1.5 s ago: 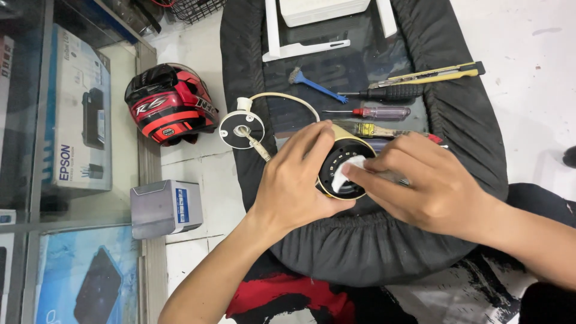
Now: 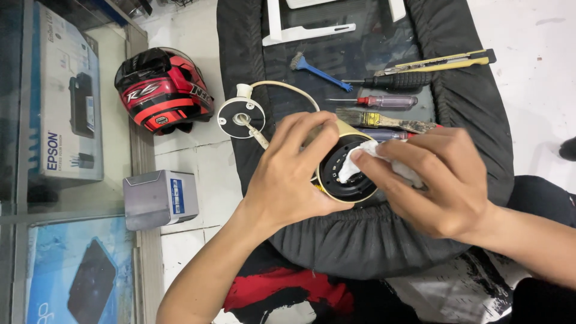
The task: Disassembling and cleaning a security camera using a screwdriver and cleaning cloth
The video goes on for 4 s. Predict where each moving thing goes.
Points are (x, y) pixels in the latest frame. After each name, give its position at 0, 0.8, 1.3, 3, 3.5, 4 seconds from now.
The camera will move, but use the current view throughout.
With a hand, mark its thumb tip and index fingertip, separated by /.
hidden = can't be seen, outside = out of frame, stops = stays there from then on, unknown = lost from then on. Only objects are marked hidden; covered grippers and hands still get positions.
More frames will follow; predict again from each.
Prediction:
cream security camera with cable and round mount: (344, 164) (351, 165) (352, 165) (353, 171) stops
left hand: (356, 187)/(339, 135) (350, 201)/(342, 140) (350, 199)/(343, 140) (255, 239)/(230, 216) unknown

